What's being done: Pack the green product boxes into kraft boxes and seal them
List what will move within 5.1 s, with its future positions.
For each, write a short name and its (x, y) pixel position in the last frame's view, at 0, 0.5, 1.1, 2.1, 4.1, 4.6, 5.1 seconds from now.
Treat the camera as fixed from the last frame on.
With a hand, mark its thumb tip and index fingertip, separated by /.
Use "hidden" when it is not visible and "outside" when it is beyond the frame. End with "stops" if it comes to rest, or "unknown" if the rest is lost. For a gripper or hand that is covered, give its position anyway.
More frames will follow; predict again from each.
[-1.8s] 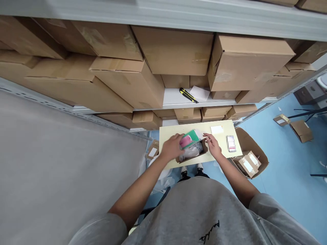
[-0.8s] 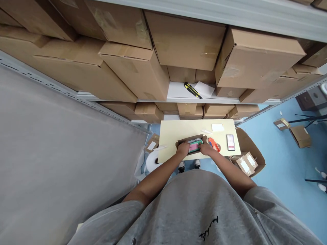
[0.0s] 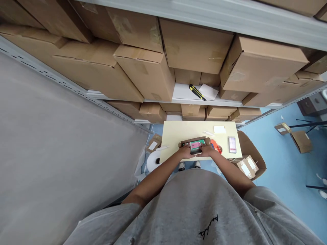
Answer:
left hand: (195, 158)/(192, 149) (195, 160)/(191, 150) (184, 152)/(187, 151) outside outside outside (186, 242)/(186, 240)
right hand: (197, 157)/(198, 149) (198, 156)/(197, 149) (194, 149)/(190, 146) outside outside unknown

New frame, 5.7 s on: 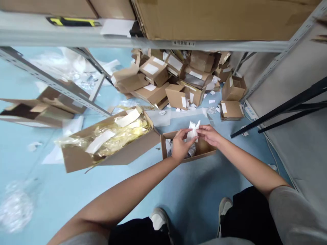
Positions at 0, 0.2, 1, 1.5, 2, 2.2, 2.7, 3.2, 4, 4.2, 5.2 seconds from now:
crumpled white packing paper: (193, 132) (200, 107) hidden hidden hidden hidden hidden hidden hidden hidden hidden
left hand: (196, 135)/(193, 131) (196, 123)/(197, 120) unknown
right hand: (195, 130)/(197, 129) (198, 120)/(197, 120) unknown

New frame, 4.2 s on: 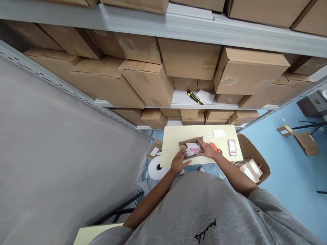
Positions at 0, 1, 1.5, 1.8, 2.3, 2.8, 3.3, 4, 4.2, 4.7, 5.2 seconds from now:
orange and blue tape dispenser: (216, 148) (216, 148) (214, 148) (214, 148) (211, 144) (196, 148) (195, 148) (198, 145) (197, 146) stops
left hand: (189, 158)/(188, 151) (186, 154)/(188, 147) (186, 156)/(191, 149) (187, 155)/(191, 148) (187, 153)/(190, 150) (187, 148)/(188, 150) (184, 149)/(183, 152) (173, 150)/(173, 153) (175, 151)/(173, 154) (178, 153)/(172, 154) (174, 152)/(172, 154)
right hand: (197, 154)/(197, 141) (200, 151)/(197, 144) (210, 151)/(211, 146) (210, 149)/(212, 146) (216, 141)/(211, 141) (198, 146)/(196, 147) (197, 153)/(193, 146) (198, 151)/(196, 144) (198, 152)/(196, 145) (196, 152)/(196, 146) (197, 154)/(195, 148)

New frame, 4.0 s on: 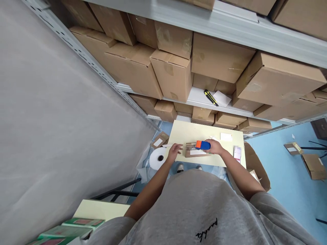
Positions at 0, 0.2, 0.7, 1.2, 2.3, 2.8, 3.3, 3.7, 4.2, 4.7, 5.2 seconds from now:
orange and blue tape dispenser: (203, 145) (202, 146) (201, 146) (201, 148) (199, 145) (199, 145) (208, 145) (217, 144) (225, 145) (219, 146) (223, 148)
left hand: (181, 145)/(179, 148) (182, 147)/(178, 149) (184, 149)/(178, 149) (181, 147)/(178, 149) (186, 147)/(182, 151) (194, 158)/(194, 140) (195, 156)/(193, 141) (196, 155)/(195, 139) (203, 155)/(205, 141) (203, 156)/(209, 145) (203, 156)/(209, 145)
right hand: (204, 151)/(203, 144) (204, 152)/(203, 145) (202, 151)/(203, 146) (202, 154)/(202, 147) (202, 151)/(202, 144) (203, 151)/(201, 144) (211, 150)/(209, 144) (219, 150)/(217, 143) (225, 151)/(221, 142) (222, 150)/(216, 143) (224, 152)/(221, 147)

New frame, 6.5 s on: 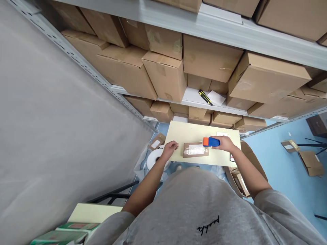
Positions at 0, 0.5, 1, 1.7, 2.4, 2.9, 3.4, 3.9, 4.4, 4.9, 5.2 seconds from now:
small kraft box with white label: (196, 150) (196, 150) (196, 150) (196, 148) (197, 147) (202, 144) (196, 143) (197, 142) (205, 146) (197, 146) (197, 146)
orange and blue tape dispenser: (212, 142) (214, 145) (213, 144) (214, 146) (220, 144) (210, 140) (216, 140) (217, 141) (210, 142) (218, 144) (219, 144)
left hand: (178, 144)/(176, 148) (182, 149)/(179, 153) (182, 146)/(178, 143) (199, 156)/(202, 142) (205, 154)/(211, 142) (199, 151)/(198, 135) (191, 151)/(193, 136) (203, 150)/(209, 135) (196, 151)/(200, 138) (185, 150)/(190, 139) (192, 154)/(197, 139)
right hand: (212, 148)/(209, 137) (215, 151)/(212, 142) (214, 151)/(211, 141) (216, 152)/(213, 142) (221, 150)/(218, 140) (212, 146)/(208, 135) (217, 146)/(214, 136) (218, 147)/(215, 136) (213, 148)/(209, 137) (220, 150)/(216, 140) (220, 150)/(218, 140)

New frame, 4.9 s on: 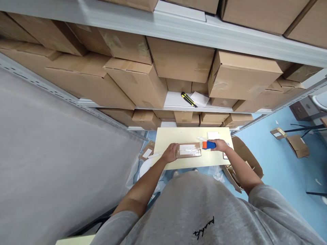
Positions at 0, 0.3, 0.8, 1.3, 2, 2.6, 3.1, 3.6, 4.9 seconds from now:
small kraft box with white label: (188, 150) (189, 151) (199, 148) (184, 151) (191, 151) (186, 152) stops
left hand: (176, 156)/(180, 144) (184, 159)/(187, 144) (200, 156)/(202, 140) (181, 159)/(181, 145) (193, 157)/(197, 141) (178, 161)/(178, 149) (176, 162)/(177, 150) (191, 162)/(194, 147) (194, 157)/(196, 146)

